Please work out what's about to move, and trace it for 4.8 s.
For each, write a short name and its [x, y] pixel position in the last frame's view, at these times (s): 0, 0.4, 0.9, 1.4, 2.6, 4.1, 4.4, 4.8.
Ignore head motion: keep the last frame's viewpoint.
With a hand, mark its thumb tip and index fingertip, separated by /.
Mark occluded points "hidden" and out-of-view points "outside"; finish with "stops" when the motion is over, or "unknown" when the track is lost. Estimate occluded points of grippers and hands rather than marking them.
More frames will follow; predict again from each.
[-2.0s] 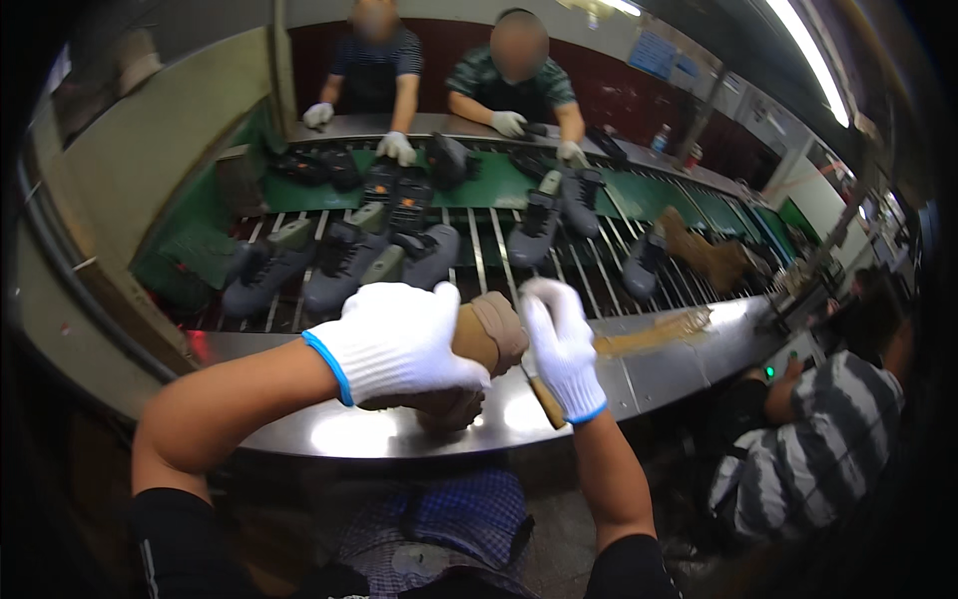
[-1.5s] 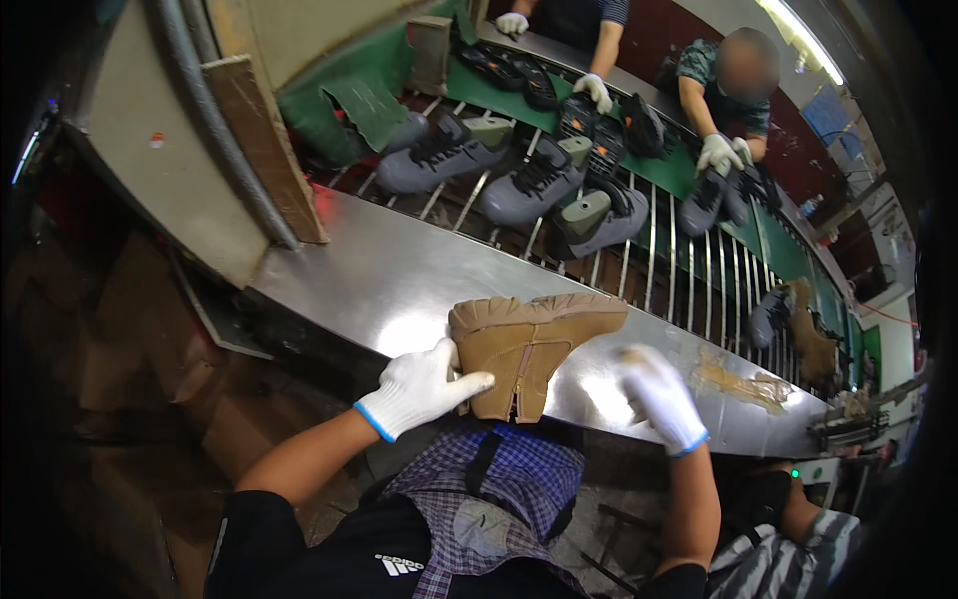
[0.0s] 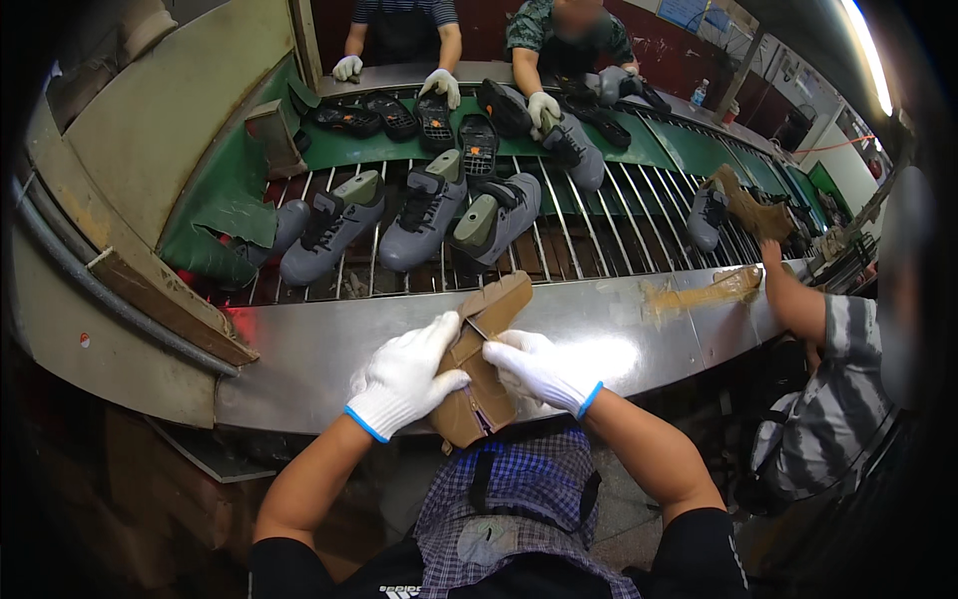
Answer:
tan suede boot: [479, 367] [477, 367] [477, 361] [479, 359] [490, 384] [474, 381] [466, 384] [457, 385]
wooden-handled knife: [488, 338] [511, 305] [588, 328] [567, 318] [517, 378] [562, 369] [518, 378] [500, 370]
left hand: [462, 379]/[449, 314] [456, 379]/[455, 332] [484, 346]/[484, 296] [449, 382]/[461, 302] [467, 386]/[466, 346] [483, 344]/[501, 310] [426, 381]/[425, 319] [402, 386]/[392, 313]
right hand: [489, 345]/[495, 345] [510, 331]/[535, 318] [572, 339]/[585, 322] [559, 339]/[560, 321] [529, 400]/[515, 363] [563, 391]/[561, 358] [533, 405]/[526, 362] [515, 391]/[501, 355]

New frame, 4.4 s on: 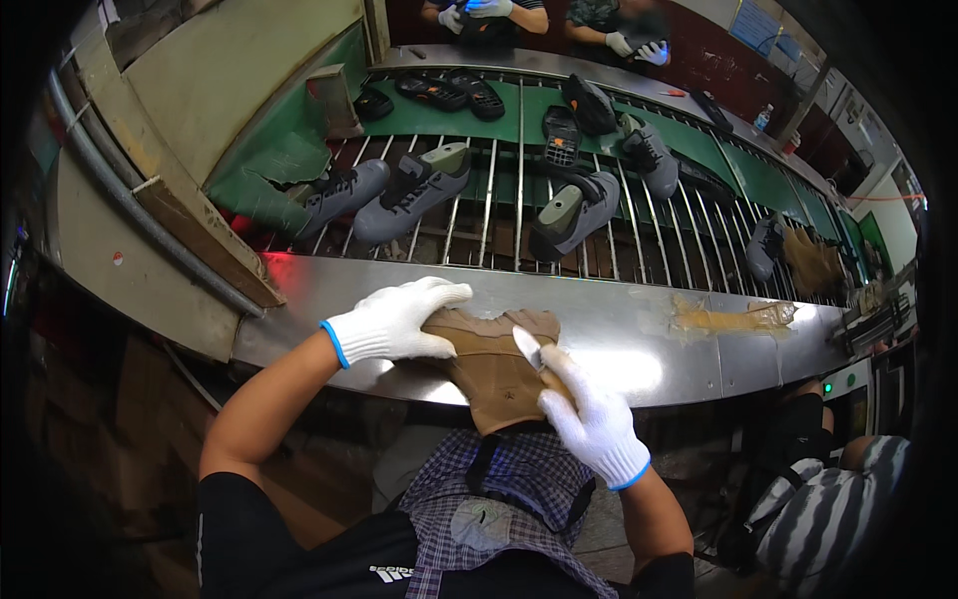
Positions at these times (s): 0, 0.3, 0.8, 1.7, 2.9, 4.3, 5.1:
tan suede boot: [491, 362] [483, 361] [482, 347] [638, 294] [708, 243] [708, 243] hidden
wooden-handled knife: [542, 365] [526, 355] hidden hidden [614, 350] stops
black sole with orange insert: [560, 138] [560, 138] [560, 138] [560, 138] [579, 137] [328, 293] [328, 293]
black sole with orange insert: [700, 180] [700, 180] [700, 180] [700, 180] [712, 174] [456, 303] [451, 300]
left hand: [453, 351]/[465, 292] [428, 352]/[434, 281] [156, 518]/[197, 503] [505, 266]/[508, 215] [585, 184]/[552, 145] [406, 353]/[391, 316] [433, 355]/[406, 320]
right hand: [550, 395]/[553, 351] [537, 379]/[531, 340] [539, 298]/[540, 277] [688, 328]/[662, 314] [728, 201]/[730, 199] [718, 331]/[723, 326] [778, 277]/[772, 279]

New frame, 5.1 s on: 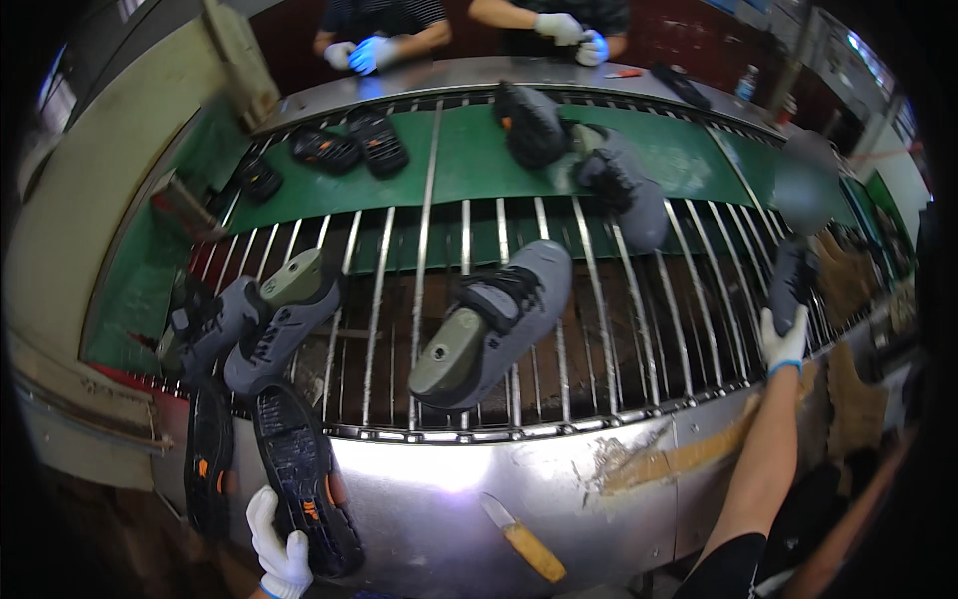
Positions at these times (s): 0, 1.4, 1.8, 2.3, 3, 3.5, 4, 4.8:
black sole with orange insert: [304, 476] [290, 495] [345, 465] outside outside outside outside outside
gray shoe upper on a last: [790, 282] outside [476, 589] outside outside outside outside outside
left hand: [302, 530]/[272, 492] [316, 551]/[311, 512] [286, 393]/[299, 355] outside/[321, 598] [358, 589]/[376, 598] outside/[426, 591] outside [367, 572]/[396, 574]
right hand: [798, 302]/[789, 302] outside/[425, 594] [503, 595]/[461, 573] outside outside outside outside outside

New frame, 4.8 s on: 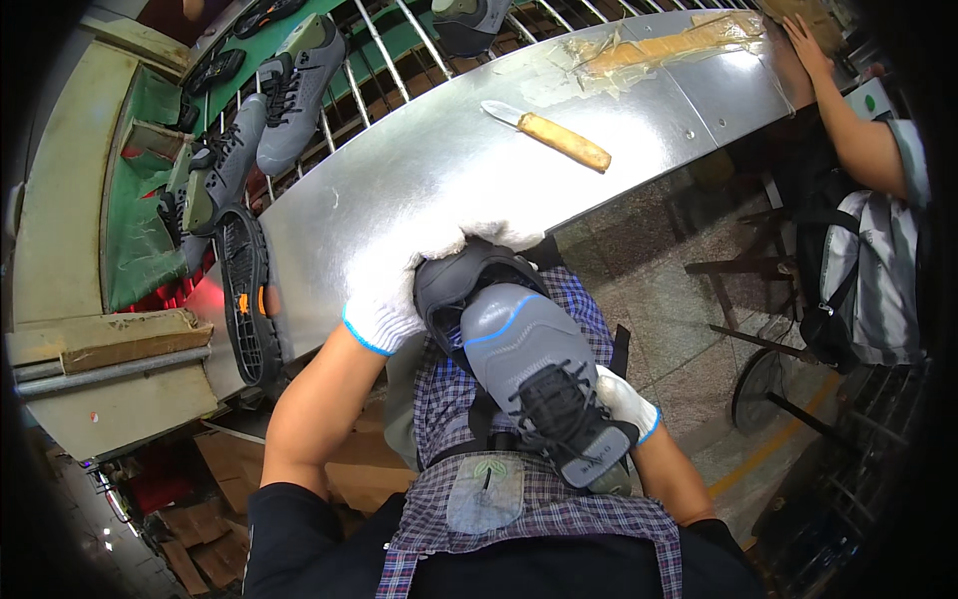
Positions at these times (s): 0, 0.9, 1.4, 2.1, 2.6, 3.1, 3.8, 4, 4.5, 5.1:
wooden-handled knife: [548, 136] [548, 136] [548, 136] [548, 136] [548, 136] [548, 136] [461, 401] [430, 353] [418, 375] [353, 319]
black sole with orange insert: [464, 285] [477, 299] [499, 297] [346, 302] [357, 293] [396, 324] [390, 321] [382, 306] [379, 310] [341, 304]
gray shoe upper on a last: [539, 382] [519, 384] [543, 383] [408, 396] [400, 399] [391, 394] [374, 391] [376, 388] [382, 391] [383, 390]
left hand: [442, 236]/[473, 233] [478, 262]/[525, 269] [494, 254]/[553, 246] [334, 263]/[382, 276] [342, 249]/[383, 260] [355, 273]/[373, 293] [357, 272]/[392, 297] [356, 268]/[387, 291] [366, 285]/[398, 295] [366, 288]/[395, 293]
right hand: [597, 380]/[542, 376] [568, 375]/[522, 362] [592, 379]/[538, 366] [450, 380]/[432, 347] [418, 390]/[406, 350] [470, 324]/[476, 275] [460, 422]/[475, 441] [436, 372]/[446, 388] [429, 397]/[437, 413] [383, 351]/[415, 318]

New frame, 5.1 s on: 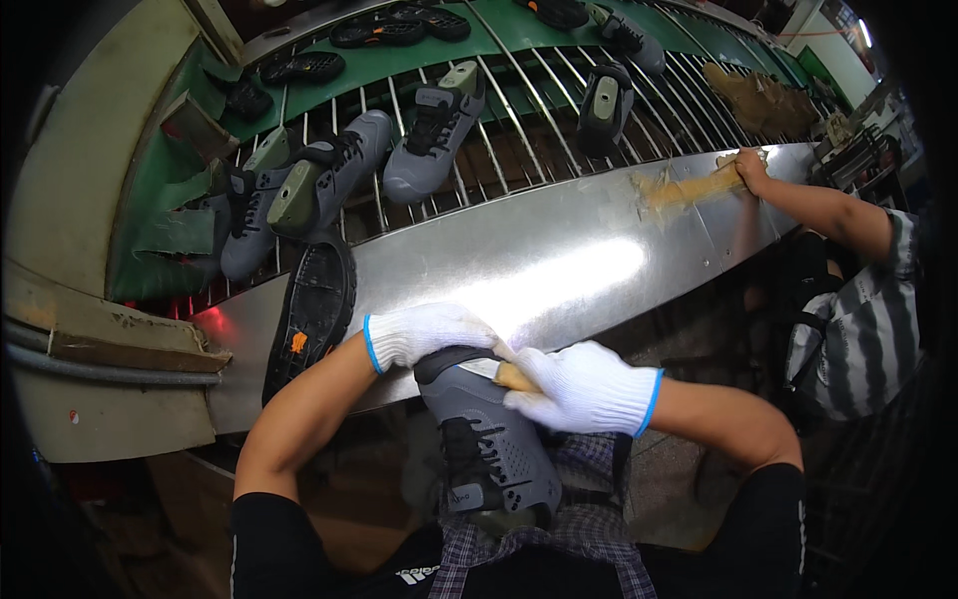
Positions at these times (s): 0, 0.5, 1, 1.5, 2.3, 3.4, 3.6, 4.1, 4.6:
wooden-handled knife: [503, 374] [547, 270] [558, 275] [558, 275] [558, 275] [558, 275] [558, 275] hidden hidden
black sole with orange insert: [449, 361] [519, 403] [492, 406] [455, 370] [411, 290] [476, 280] [464, 306] [451, 299] [559, 306]
gray shoe upper on a last: [488, 446] [483, 453] [479, 465] [471, 455] [401, 377] [377, 394] [391, 379] [411, 341] [549, 337]
left hand: [490, 348]/[503, 357] [474, 353]/[463, 356] [454, 355]/[450, 356] [407, 334]/[420, 337] [310, 383]/[354, 343] [421, 473]/[318, 356] [445, 453]/[342, 338] [471, 418]/[357, 340] [543, 404]/[455, 328]
right hand: [515, 406]/[532, 380] [559, 338]/[548, 290] [475, 377]/[459, 347] [517, 442]/[482, 386] [479, 393]/[503, 258] [599, 220]/[504, 154] [541, 342]/[433, 222] [494, 380]/[423, 270] [611, 358]/[557, 297]

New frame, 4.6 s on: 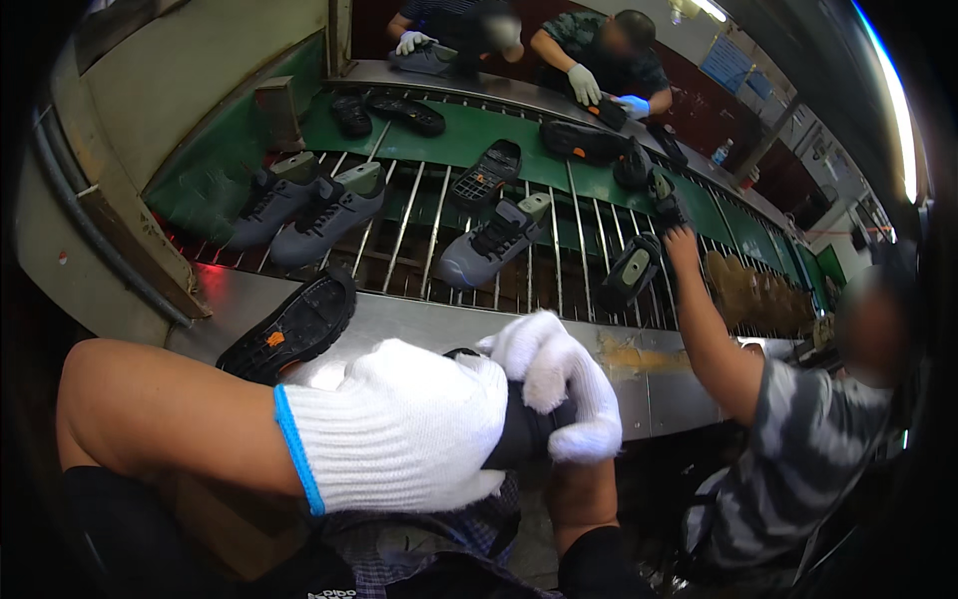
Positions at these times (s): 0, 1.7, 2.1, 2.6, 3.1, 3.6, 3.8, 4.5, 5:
wooden-handled knife: hidden [479, 372] [525, 428] [531, 403] [493, 383] [435, 369] [438, 388] [459, 367] [538, 369]
black sole with orange insert: [524, 412] [436, 352] [483, 345] [446, 315] [458, 333] [454, 336] [463, 329] [470, 343] [417, 362]
gray shoe upper on a last: [509, 430] [411, 393] [437, 383] [443, 366] [440, 376] [437, 370] [445, 363] [418, 388] [386, 389]
left hand: [484, 476]/[442, 398] [405, 413]/[395, 343] [449, 392]/[468, 315] [360, 380]/[372, 290] [425, 375]/[432, 319] [423, 365]/[432, 325] [427, 364]/[442, 321] [455, 361]/[463, 324] [331, 410]/[328, 379]
right hand: [547, 457]/[526, 404] [493, 384]/[526, 391] [495, 443]/[492, 436] [508, 421]/[510, 404] [489, 404]/[510, 391] [426, 390]/[453, 390] [433, 407]/[460, 400] [446, 381]/[471, 382] [519, 373]/[540, 346]

